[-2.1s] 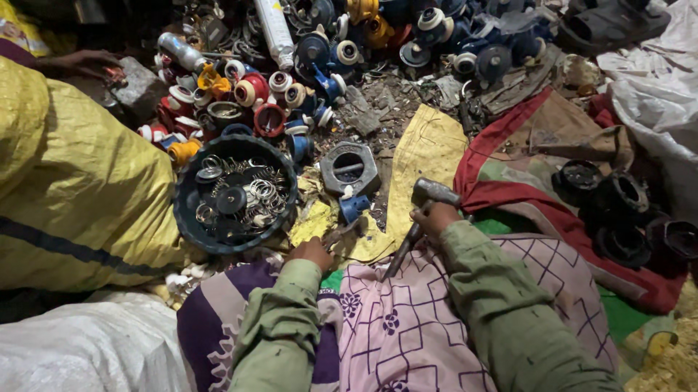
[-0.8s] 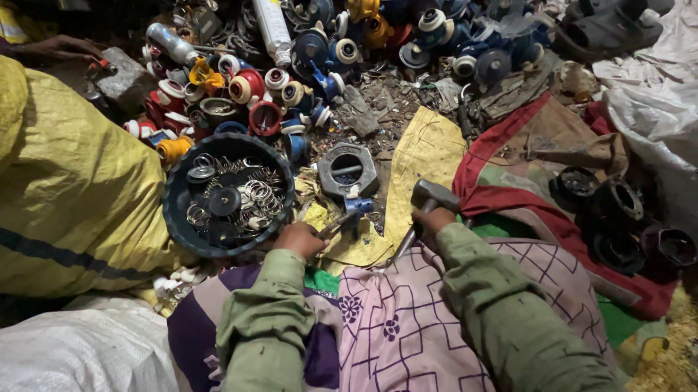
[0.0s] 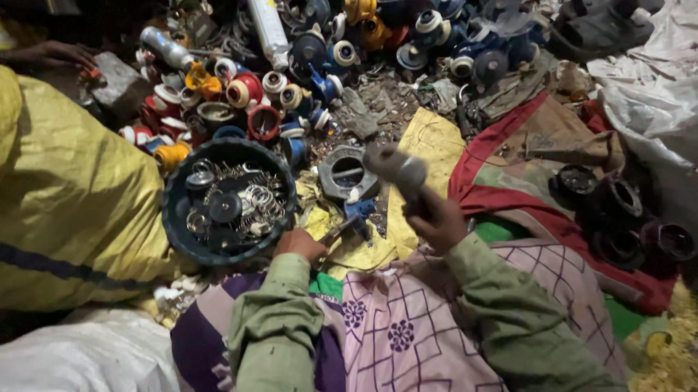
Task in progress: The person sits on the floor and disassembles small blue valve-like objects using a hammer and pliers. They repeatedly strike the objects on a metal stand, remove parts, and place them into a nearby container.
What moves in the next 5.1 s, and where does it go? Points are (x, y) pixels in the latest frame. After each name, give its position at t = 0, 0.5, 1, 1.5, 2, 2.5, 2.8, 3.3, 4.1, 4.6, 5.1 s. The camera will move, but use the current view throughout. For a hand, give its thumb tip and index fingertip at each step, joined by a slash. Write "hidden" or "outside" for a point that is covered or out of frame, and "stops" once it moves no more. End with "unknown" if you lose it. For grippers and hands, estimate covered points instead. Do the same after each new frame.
metal hammer: (406, 183) (372, 196) (354, 205) (360, 210) (398, 194) (385, 188) (362, 203) (377, 208) (362, 205) (395, 191) (405, 173)
blue valve body: (360, 209) (359, 212) (362, 218) (362, 215) (362, 211) (363, 211) (367, 221) (367, 221) (367, 220) stops
left hand: (324, 250)/(307, 244) (324, 249)/(310, 243) (321, 247)/(310, 242) (332, 251)/(313, 247) (332, 248)/(314, 243) (335, 251)/(316, 245) (337, 254)/(316, 247) (335, 252)/(318, 244) (335, 252)/(321, 246) stops
right hand: (409, 217)/(409, 188) (389, 221)/(380, 186) (383, 226)/(364, 198) (378, 230)/(368, 200) (395, 216)/(395, 187) (395, 215)/(398, 187) (379, 228)/(371, 195) (390, 232)/(392, 198) (375, 226)/(370, 193) (392, 218)/(394, 201) (406, 197)/(415, 175)

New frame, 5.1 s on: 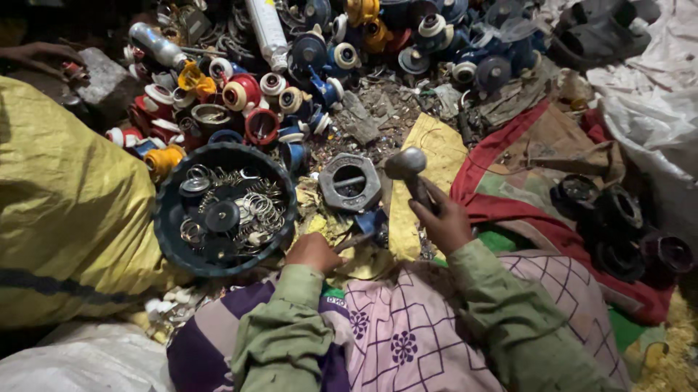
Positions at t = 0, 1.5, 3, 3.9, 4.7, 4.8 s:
metal hammer: (413, 180) (428, 208) stops
red-handled pliers: (346, 244) (364, 230) (361, 232) (356, 253) (314, 284) (314, 284)
blue valve body: (372, 222) (403, 200) (400, 203) (394, 205) (397, 243) (395, 245)
left hand: (342, 260)/(327, 255) (348, 247)/(346, 227) (346, 248)/(344, 228) (351, 278)/(336, 266) (403, 276)/(389, 211) (403, 274)/(385, 210)
right hand: (414, 205)/(423, 182) (408, 202)/(411, 190) (407, 207)/(409, 190) (392, 219)/(402, 191) (413, 200)/(382, 223) (408, 202)/(378, 223)

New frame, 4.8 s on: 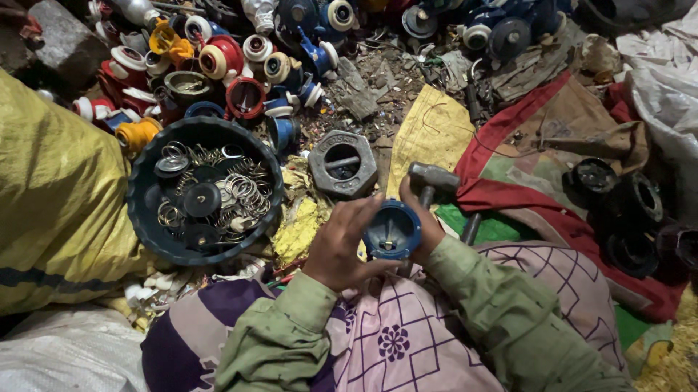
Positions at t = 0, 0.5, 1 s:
blue valve body: (390, 231) (138, 144) hidden
left hand: (396, 265)/(377, 196) (195, 180)/(39, 132) unknown
right hand: (408, 182)/(375, 204) (405, 169)/(381, 191) (401, 176)/(382, 198)

